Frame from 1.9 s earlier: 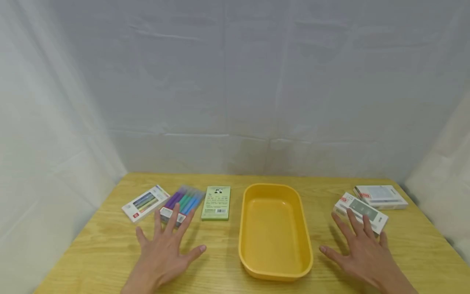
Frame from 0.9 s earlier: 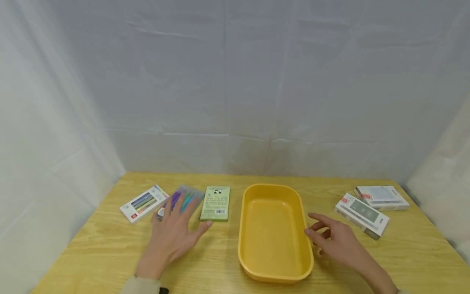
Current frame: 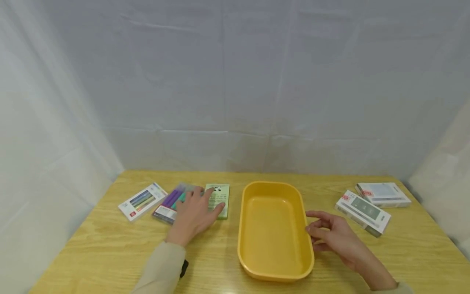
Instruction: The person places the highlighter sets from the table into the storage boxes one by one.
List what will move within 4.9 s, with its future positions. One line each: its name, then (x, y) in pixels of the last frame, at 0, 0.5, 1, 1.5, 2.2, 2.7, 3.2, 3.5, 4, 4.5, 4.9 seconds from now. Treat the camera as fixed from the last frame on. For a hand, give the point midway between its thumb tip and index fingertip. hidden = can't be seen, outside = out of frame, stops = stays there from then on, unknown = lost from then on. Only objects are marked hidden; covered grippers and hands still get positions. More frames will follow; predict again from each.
green panda-print box: (216, 200) (217, 200) (215, 203) (217, 212) (214, 208) (213, 202) (234, 206) (244, 209) (258, 216) (269, 225) (269, 229)
left hand: (213, 194) (216, 198) (214, 204) (215, 215) (213, 211) (212, 205) (231, 210) (241, 215) (254, 223) (264, 232) (266, 236)
right hand: (296, 218) (296, 215) (294, 213) (293, 212) (291, 213) (289, 212) (289, 212) (289, 212) (289, 212) (289, 210) (288, 209)

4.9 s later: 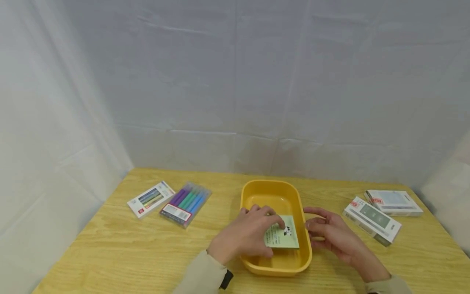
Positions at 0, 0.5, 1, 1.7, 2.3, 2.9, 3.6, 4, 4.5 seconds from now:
left hand: (271, 239) (273, 244) (272, 244) (238, 199) (197, 195) (195, 199) (195, 199) (196, 200) (197, 203)

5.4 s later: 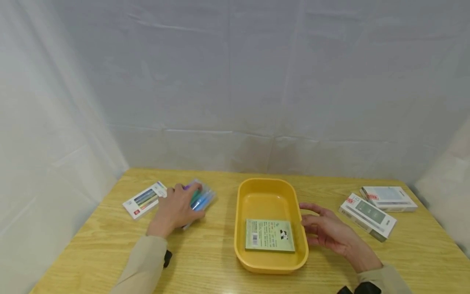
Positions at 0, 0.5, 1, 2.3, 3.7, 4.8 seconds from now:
clear pack of colored highlighters: (191, 203) (195, 192) (200, 188) (227, 182) (264, 188) (266, 201)
left hand: (198, 198) (203, 188) (206, 187) (232, 184) (270, 195) (272, 206)

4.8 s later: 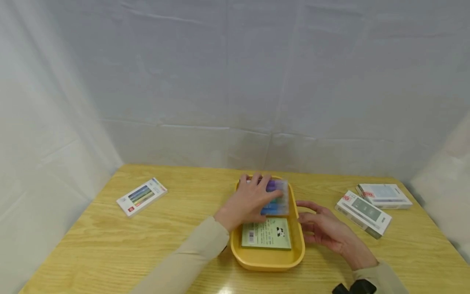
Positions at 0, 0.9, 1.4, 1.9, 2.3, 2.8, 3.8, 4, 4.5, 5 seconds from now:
clear pack of colored highlighters: (263, 198) (263, 205) (263, 209) stops
left hand: (268, 204) (265, 208) (266, 212) (265, 214) (264, 212) (265, 206) (262, 204) (257, 202) (235, 198) (220, 196)

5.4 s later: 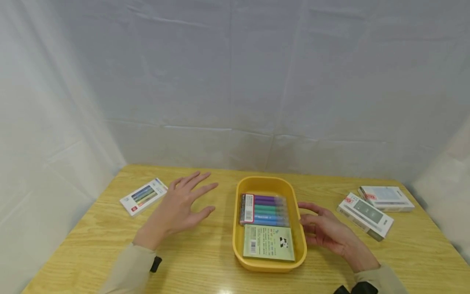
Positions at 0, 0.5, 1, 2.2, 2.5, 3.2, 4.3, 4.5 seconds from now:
white highlighter box with colored stripes: (145, 196) (145, 196) (145, 196) (148, 195) (151, 199) (153, 201) (161, 195) (165, 195)
left hand: (210, 194) (194, 190) (178, 187) (162, 189) (162, 190) (163, 190) (171, 186) (174, 186)

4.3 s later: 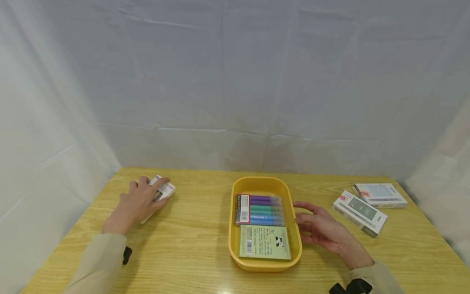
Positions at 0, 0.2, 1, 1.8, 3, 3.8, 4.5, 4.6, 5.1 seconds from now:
white highlighter box with colored stripes: (154, 197) (158, 197) (164, 193) (176, 192) (191, 193) (203, 194) (214, 195) (217, 195) (231, 201)
left hand: (166, 188) (169, 188) (177, 188) (187, 189) (202, 191) (214, 195) (226, 198) (228, 199) (243, 206)

